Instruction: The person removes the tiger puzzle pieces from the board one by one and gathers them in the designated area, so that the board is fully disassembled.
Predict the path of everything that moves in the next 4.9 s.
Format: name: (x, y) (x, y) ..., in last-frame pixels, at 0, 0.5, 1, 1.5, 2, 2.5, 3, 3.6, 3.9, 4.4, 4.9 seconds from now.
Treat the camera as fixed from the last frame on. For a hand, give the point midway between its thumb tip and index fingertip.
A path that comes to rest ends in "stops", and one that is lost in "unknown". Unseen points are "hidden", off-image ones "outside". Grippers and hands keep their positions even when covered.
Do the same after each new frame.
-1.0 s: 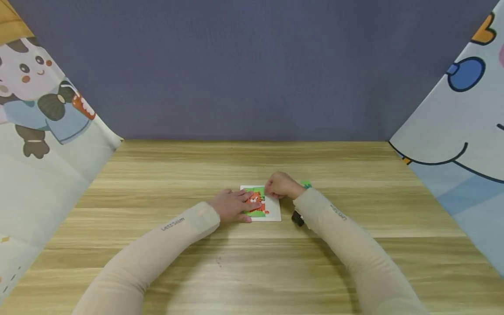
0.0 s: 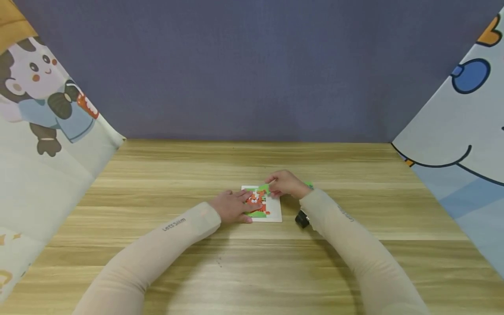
green puzzle piece with orange tiger ear: (264, 189) (273, 188) (283, 185) (293, 184) (305, 186) (317, 185) (322, 184) (328, 185) stops
left hand: (259, 215) (260, 216) (259, 214) (258, 205) (257, 205) (259, 204) stops
right hand: (269, 187) (279, 184) (289, 181) (300, 180) (312, 182) (325, 181) (330, 180) (336, 181) stops

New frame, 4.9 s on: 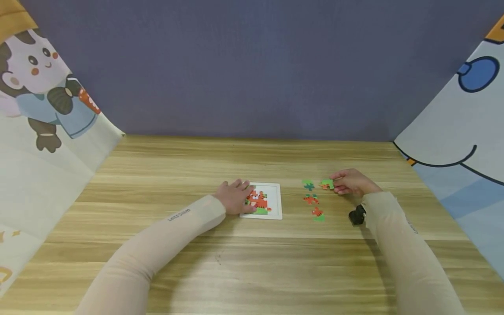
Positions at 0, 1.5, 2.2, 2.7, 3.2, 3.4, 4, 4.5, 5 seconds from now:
right hand: (335, 181) (321, 180) (298, 181) (280, 187) (270, 190) (267, 190) (264, 192) stops

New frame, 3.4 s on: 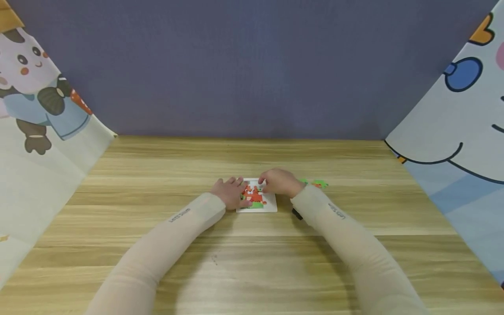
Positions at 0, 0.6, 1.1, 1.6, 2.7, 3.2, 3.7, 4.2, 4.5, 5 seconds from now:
orange tiger face puzzle piece: (256, 194) (256, 194) (256, 194) (256, 193) (257, 191) (258, 190) (261, 189) (268, 191) (274, 191) (285, 192)
right hand: (263, 189) (259, 191) (259, 192) (259, 192) (258, 187) (261, 188) (263, 184) (269, 184) (274, 184) (285, 184)

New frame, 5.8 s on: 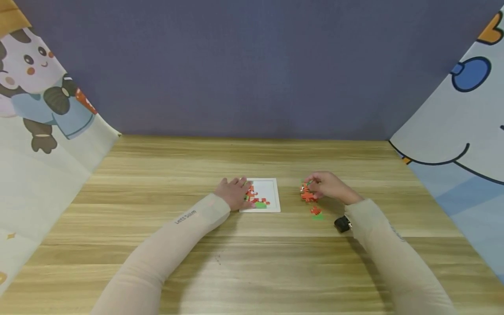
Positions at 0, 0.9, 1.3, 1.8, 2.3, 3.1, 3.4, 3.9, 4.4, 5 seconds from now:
orange tiger face puzzle piece: (307, 192) (324, 193) (332, 195) (330, 196) stops
right hand: (309, 185) (330, 185) (336, 186) (334, 188) (333, 192) (335, 192) (328, 190) (309, 191) (291, 191) (273, 193)

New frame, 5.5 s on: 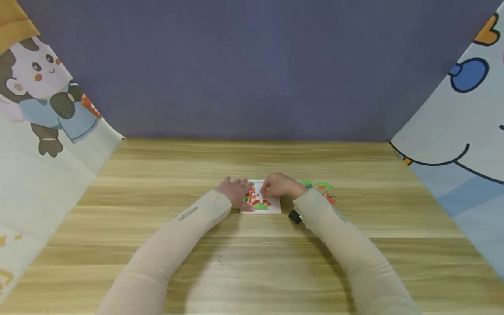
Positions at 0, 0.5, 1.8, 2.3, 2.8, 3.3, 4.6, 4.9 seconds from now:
green puzzle piece with orange tiger legs: (261, 206) (261, 206) (261, 205) (260, 205) (261, 205) (268, 203) (300, 203) (308, 205)
right hand: (265, 197) (263, 199) (263, 203) (263, 203) (264, 203) (269, 201) (302, 201) (309, 202)

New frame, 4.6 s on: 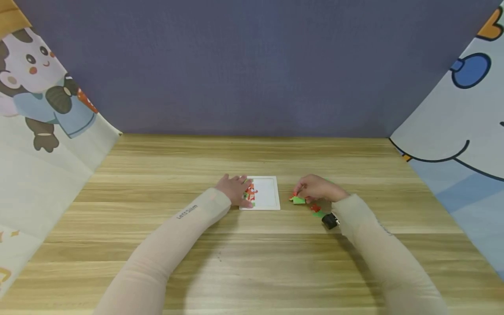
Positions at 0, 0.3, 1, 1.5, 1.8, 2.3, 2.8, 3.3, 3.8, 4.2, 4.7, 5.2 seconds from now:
green puzzle piece with orange tiger legs: (298, 199) (307, 202) (329, 205) (333, 208) (334, 208) (332, 210) (333, 211) (333, 211) hidden hidden hidden hidden
right hand: (301, 197) (308, 198) (331, 202) (337, 205) (337, 206) (334, 208) (337, 207) (321, 194) (290, 188) (275, 185) (266, 185) (260, 187)

